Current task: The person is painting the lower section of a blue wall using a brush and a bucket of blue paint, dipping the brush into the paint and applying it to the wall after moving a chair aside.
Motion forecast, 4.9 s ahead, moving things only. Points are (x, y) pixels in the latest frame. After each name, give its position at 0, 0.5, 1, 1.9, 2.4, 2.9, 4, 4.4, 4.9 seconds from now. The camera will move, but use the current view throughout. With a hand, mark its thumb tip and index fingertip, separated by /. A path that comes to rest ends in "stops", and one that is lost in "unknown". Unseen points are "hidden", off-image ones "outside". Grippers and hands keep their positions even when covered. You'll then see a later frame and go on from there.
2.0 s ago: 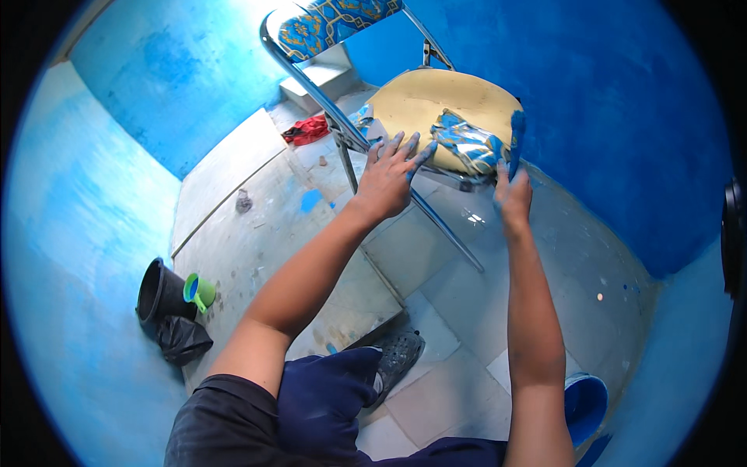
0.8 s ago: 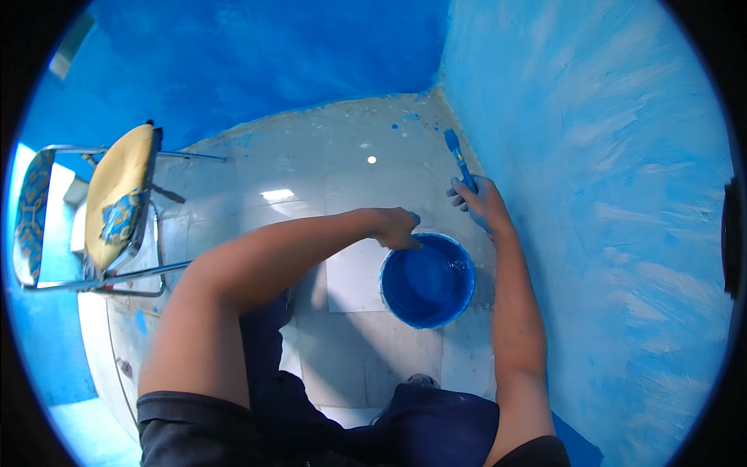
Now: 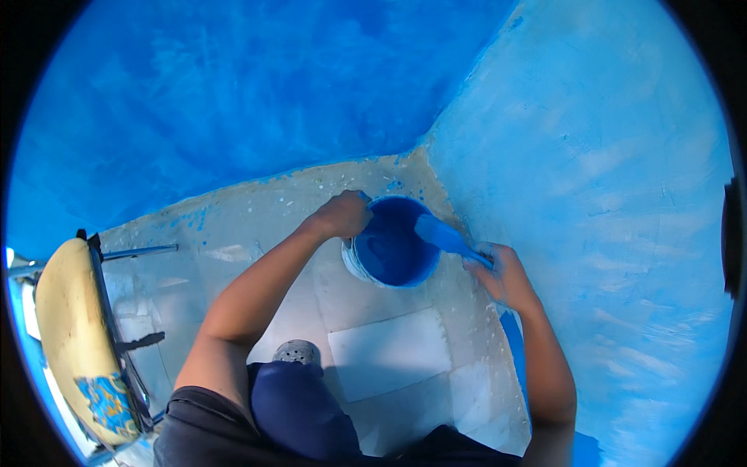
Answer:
blue paintbrush: (453, 242) (401, 226) (400, 225) (430, 225) (421, 188) (422, 186) (414, 175) (424, 183) (423, 185)
bucket of blue paint: (392, 243) (368, 227) (394, 247) (400, 239) (393, 217) (391, 211) (391, 207) (399, 209) (400, 211)
left hand: (369, 215)/(367, 216) (364, 203)/(365, 195) (374, 212)/(369, 195) (344, 193)/(342, 188) (338, 176)/(335, 173) (334, 180)/(333, 178) (339, 179)/(336, 176) (343, 176)/(338, 175) (344, 176)/(338, 173)
right hand: (469, 263)/(474, 266) (415, 233)/(416, 231) (411, 235)/(410, 234) (434, 248)/(424, 239) (420, 193)/(412, 196) (418, 192)/(409, 193) (409, 187)/(407, 191) (416, 196)/(412, 198) (416, 200)/(412, 201)

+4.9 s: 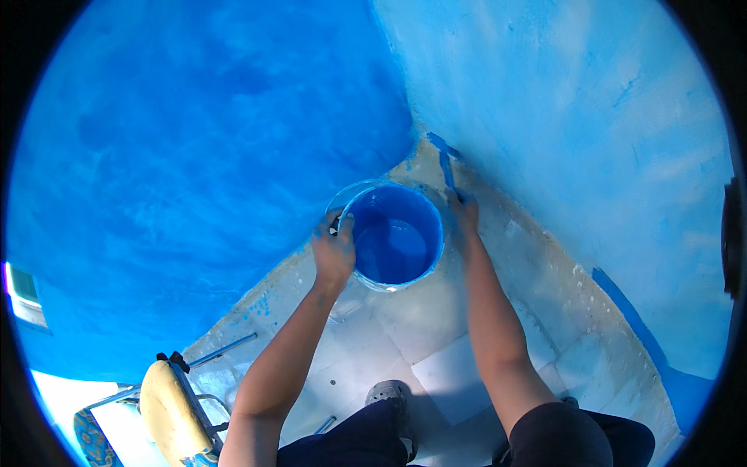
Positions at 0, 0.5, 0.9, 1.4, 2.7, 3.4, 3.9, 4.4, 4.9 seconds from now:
blue paintbrush: (448, 174) (462, 170) (460, 187) (463, 200) (426, 243) (461, 237) (487, 221) (506, 224) (522, 240)
bucket of blue paint: (391, 236) (396, 233) (388, 237) (390, 235) (404, 252) (397, 247) (395, 241) (401, 240) (400, 227)
left hand: (348, 218)/(346, 216) (348, 217)/(347, 215) (345, 219)/(344, 218) (349, 214)/(347, 212) (378, 222)/(371, 212) (361, 222)/(358, 215) (358, 220)/(354, 215) (370, 220)/(371, 203) (366, 211)/(378, 188)
right hand: (449, 192)/(448, 195) (456, 187)/(452, 191) (460, 203)/(456, 207) (461, 216)/(460, 219) (422, 243)/(423, 232) (483, 263)/(465, 251) (489, 230)/(479, 234) (503, 231)/(497, 235) (517, 242)/(509, 246)

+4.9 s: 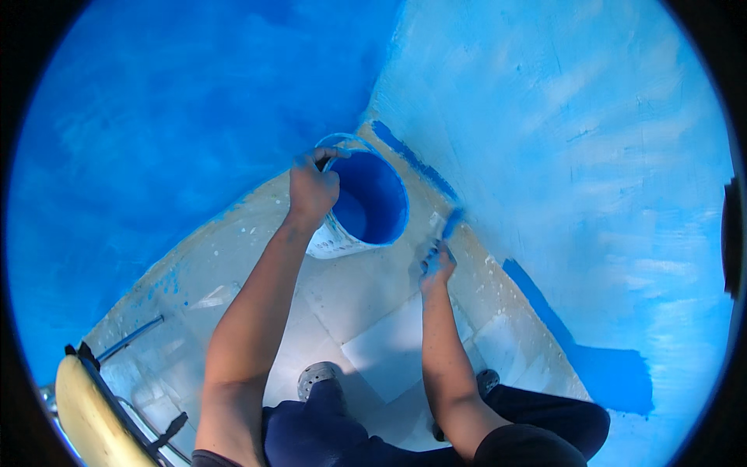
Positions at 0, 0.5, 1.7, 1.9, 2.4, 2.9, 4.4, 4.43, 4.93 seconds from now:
blue paintbrush: (446, 232) (479, 262) (464, 254) (509, 307) (477, 260) (445, 224) (451, 223) (457, 225) (471, 257)
bucket of blue paint: (358, 201) (380, 199) (395, 206) (394, 207) (396, 207) (387, 204) (391, 206) (386, 205) (379, 205)
left hand: (328, 179)/(343, 159) (349, 176)/(364, 162) (364, 182)/(376, 172) (363, 182)/(377, 172) (367, 180)/(381, 171) (358, 181)/(369, 173) (360, 183)/(372, 175) (356, 182)/(368, 174) (343, 185)/(354, 174)
right hand: (442, 233)/(433, 237) (474, 264)/(466, 264) (462, 264)/(457, 264) (502, 300)/(497, 299) (475, 265)/(468, 266) (450, 239)/(444, 243) (449, 236)/(446, 238) (455, 239)/(450, 240) (465, 268)/(466, 268)

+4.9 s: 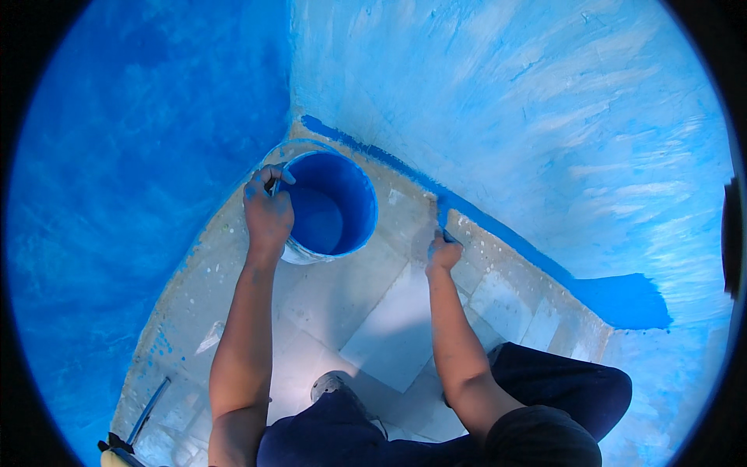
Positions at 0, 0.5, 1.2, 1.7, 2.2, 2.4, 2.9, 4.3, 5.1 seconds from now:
blue paintbrush: (442, 222) (437, 219) (411, 205) (453, 223) (461, 235) (428, 206) (459, 231) (400, 187) (425, 196)
bucket of blue paint: (324, 205) (332, 206) (321, 205) (329, 203) (298, 203) (296, 201) (291, 203) (263, 213) (270, 210)
left hand: (282, 197)/(289, 183) (289, 195)/(298, 182) (284, 194)/(293, 181) (282, 194)/(291, 181) (254, 198)/(260, 181) (248, 200)/(253, 182) (246, 200)/(252, 184) (220, 214)/(225, 197) (226, 215)/(231, 197)
right hand: (439, 234)/(441, 234) (431, 234)/(436, 229) (413, 220)/(415, 217) (442, 232)/(442, 228) (445, 234)/(446, 230) (414, 216)/(416, 215) (445, 231)/(442, 231) (390, 198)/(392, 188) (409, 210)/(412, 200)

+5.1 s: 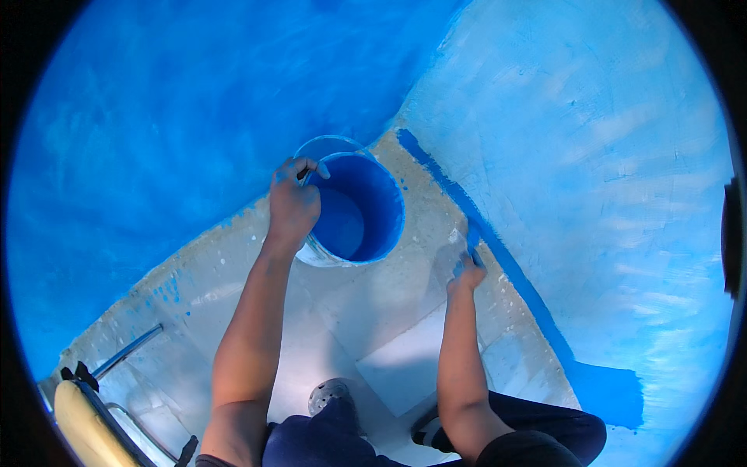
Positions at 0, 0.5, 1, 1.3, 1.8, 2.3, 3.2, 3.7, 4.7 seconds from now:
blue paintbrush: (473, 244) (429, 191) (446, 219) (427, 173) (403, 214) (375, 223) (406, 220) (426, 207) (426, 108)
bucket of blue paint: (351, 209) (352, 208) (344, 210) (342, 212) (370, 227) (380, 251) (377, 230) (359, 226) (337, 216)
left hand: (303, 195)/(316, 180) (310, 192)/(324, 178) (308, 193)/(320, 178) (306, 196)/(319, 180) (331, 208)/(345, 186) (342, 241)/(365, 199) (344, 210)/(368, 176) (330, 228)/(307, 200) (293, 203)/(293, 183)
right hand: (455, 252)/(460, 243) (422, 205)/(426, 198) (437, 225)/(442, 218) (427, 192)/(429, 182) (429, 227)/(422, 214) (377, 224)/(377, 215) (427, 238)/(422, 231) (452, 229)/(443, 223) (433, 104)/(434, 102)

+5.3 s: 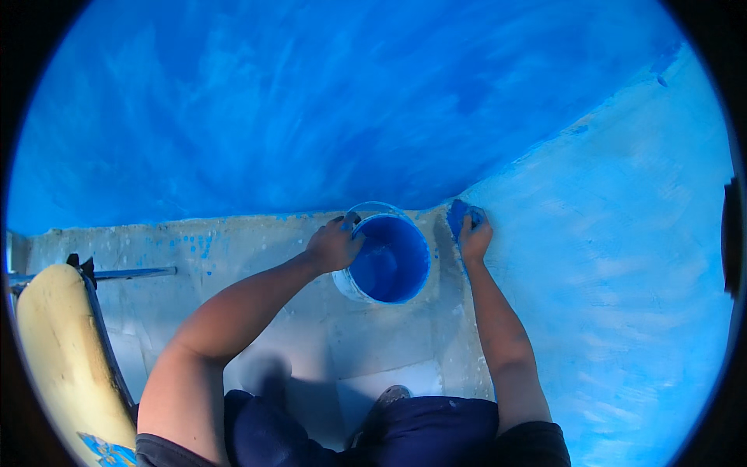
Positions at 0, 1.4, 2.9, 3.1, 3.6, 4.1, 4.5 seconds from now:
blue paintbrush: (465, 215) (449, 222) (536, 179) (464, 211) (538, 177) (477, 195) (474, 201)
right hand: (465, 213)/(468, 211) (445, 240)/(442, 226) (514, 211)/(521, 192) (470, 228)/(470, 213) (521, 190)/(533, 180) (470, 205)/(477, 198) (468, 210)/(477, 203)

